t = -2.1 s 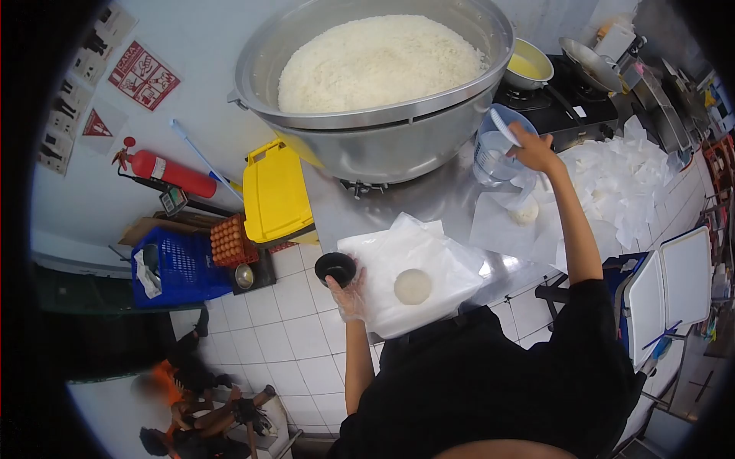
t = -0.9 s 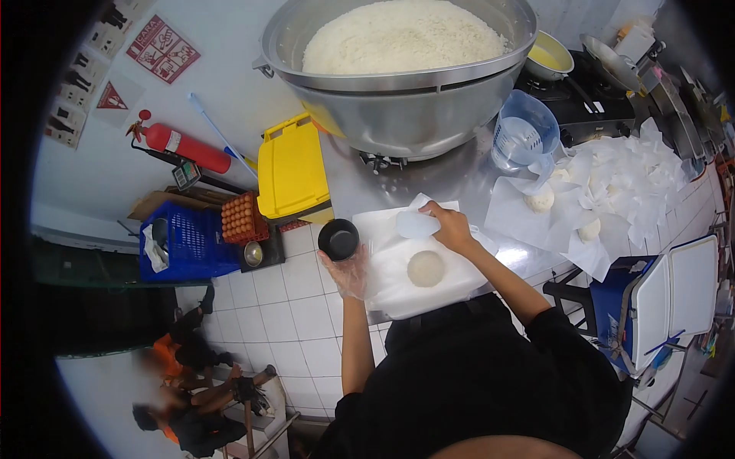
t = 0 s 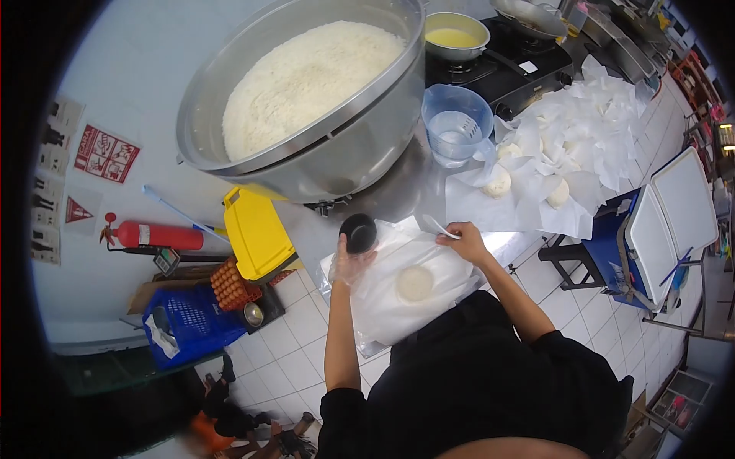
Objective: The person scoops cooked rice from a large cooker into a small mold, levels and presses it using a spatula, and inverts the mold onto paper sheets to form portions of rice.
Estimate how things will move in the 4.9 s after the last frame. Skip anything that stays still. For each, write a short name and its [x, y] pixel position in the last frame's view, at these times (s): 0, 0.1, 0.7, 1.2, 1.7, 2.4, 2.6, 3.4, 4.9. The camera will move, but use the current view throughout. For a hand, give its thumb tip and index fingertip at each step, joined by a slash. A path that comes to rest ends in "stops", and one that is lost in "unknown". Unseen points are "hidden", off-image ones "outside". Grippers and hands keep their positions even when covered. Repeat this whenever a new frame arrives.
small black rice mold: [357, 233] [358, 232] [348, 251] [157, 154] [271, 117] [304, 121] [300, 116] [322, 106] [259, 15]
white plastic rice spatula: [440, 228] [447, 236] [500, 186] [559, 144] [562, 110] [580, 114] [581, 110] [587, 105] outside
paper sheet with rice portion: [415, 282] [418, 279] [475, 205] stops
left hand: [339, 235]/[362, 230] [340, 235]/[361, 230] [342, 261]/[331, 257] [140, 162]/[127, 160] [275, 115]/[254, 115] [318, 125]/[296, 125] [315, 115]/[293, 123] [336, 102]/[314, 114] [289, 5]/[242, 20]
right hand: [440, 244]/[442, 240] [456, 238]/[456, 234] [511, 193]/[507, 176] [551, 145]/[555, 145] [553, 104]/[554, 104] [568, 111]/[571, 106] [570, 108]/[571, 102] [572, 104]/[573, 95] [288, 12]/outside

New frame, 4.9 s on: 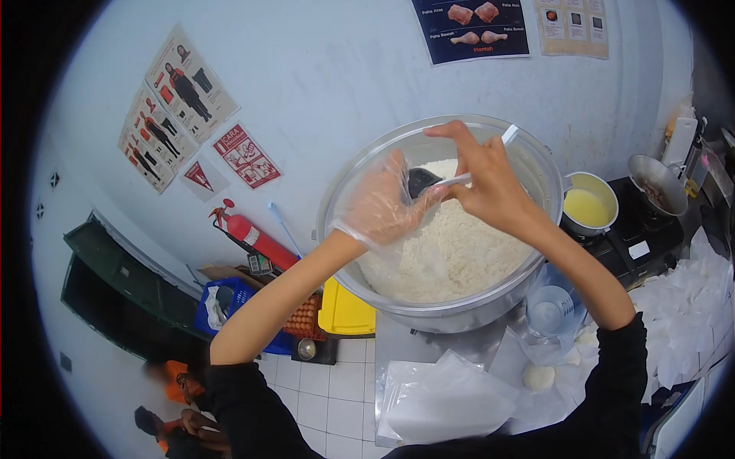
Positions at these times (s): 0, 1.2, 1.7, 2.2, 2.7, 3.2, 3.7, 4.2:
small black rice mold: [421, 182] [408, 174] [394, 158] [418, 174] [422, 174] [408, 167] [417, 184] [361, 170]
white plastic rice spatula: [459, 179] [448, 154] [465, 115] [447, 133] [457, 170] [488, 164] [436, 174] [475, 136]
left hand: [449, 192]/[405, 171] [444, 133]/[434, 139] [378, 118]/[407, 132] [405, 148]/[394, 161] [411, 151]/[393, 162] [390, 144]/[378, 160] [402, 162]/[394, 167] [317, 159]/[339, 163]
right hand: [447, 190]/[432, 140] [452, 156]/[443, 91] [478, 116]/[462, 57] [460, 113]/[416, 85] [473, 144]/[424, 130] [499, 157]/[471, 116] [446, 174]/[444, 119] [478, 126]/[474, 93]

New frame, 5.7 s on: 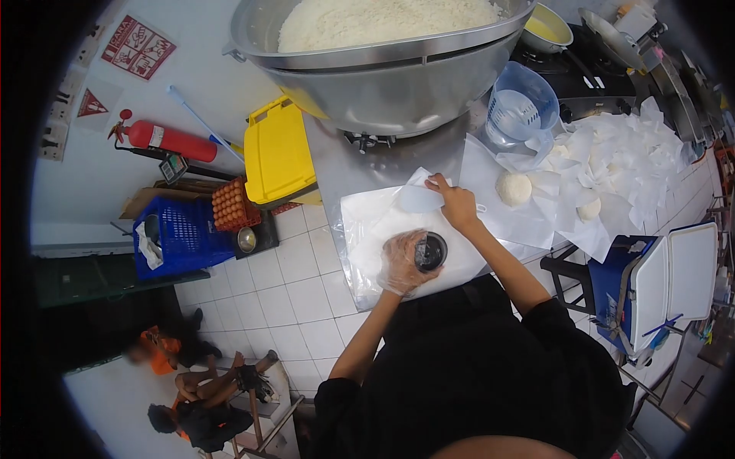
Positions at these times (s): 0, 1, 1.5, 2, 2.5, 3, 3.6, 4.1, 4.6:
small black rice mold: [428, 251] [342, 203] [389, 189] [391, 200] [318, 184] outside [397, 55] [411, 13] [429, 39]
white plastic rice spatula: [424, 200] [434, 206] [452, 203] [473, 176] [549, 180] [613, 145] [640, 137] [645, 138] [654, 156]
paper sheet with rice portion: [419, 243] [425, 250] [424, 250] [444, 236] [481, 179] stops
left hand: [440, 265]/[424, 233] [337, 205]/[335, 188] [388, 193]/[389, 175] [410, 212]/[375, 184] [334, 193]/[296, 188] outside [416, 42]/[383, 46] [422, 19]/[396, 6] [444, 47]/[417, 36]
right hand: [443, 197]/[435, 179] [443, 222]/[448, 207] [454, 226]/[461, 211] [485, 198]/[490, 183] [534, 187]/[548, 189] [605, 126]/[603, 125] [629, 123]/[625, 122] [634, 123]/[630, 122] [644, 139]/[641, 136]

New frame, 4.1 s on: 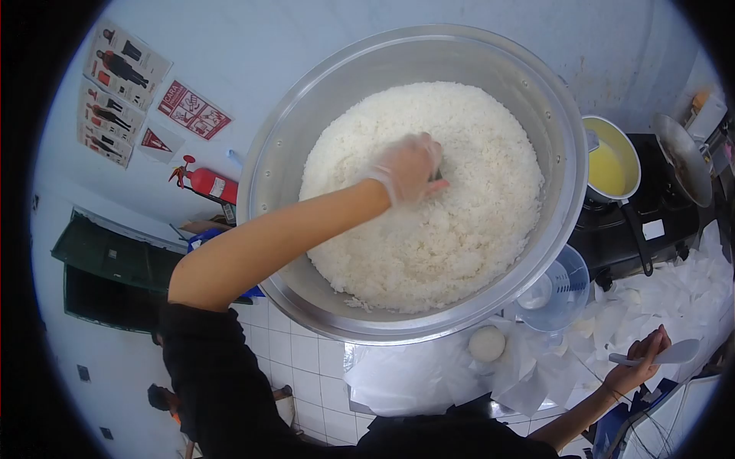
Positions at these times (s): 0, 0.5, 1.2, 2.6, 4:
small black rice mold: [435, 172] [448, 217] [380, 228] [304, 213] [278, 135]
white plastic rice spatula: [666, 355] [669, 369] [673, 286] [294, 227] [279, 110]
left hand: [445, 184]/[421, 158] [461, 232]/[435, 209] [357, 173]/[370, 186] [289, 197]/[285, 173] [229, 144]/[271, 135]
right hand: [662, 336]/[662, 328] [667, 349]/[670, 339] [672, 315]/[674, 267] [325, 191]/[225, 131] [292, 110]/outside

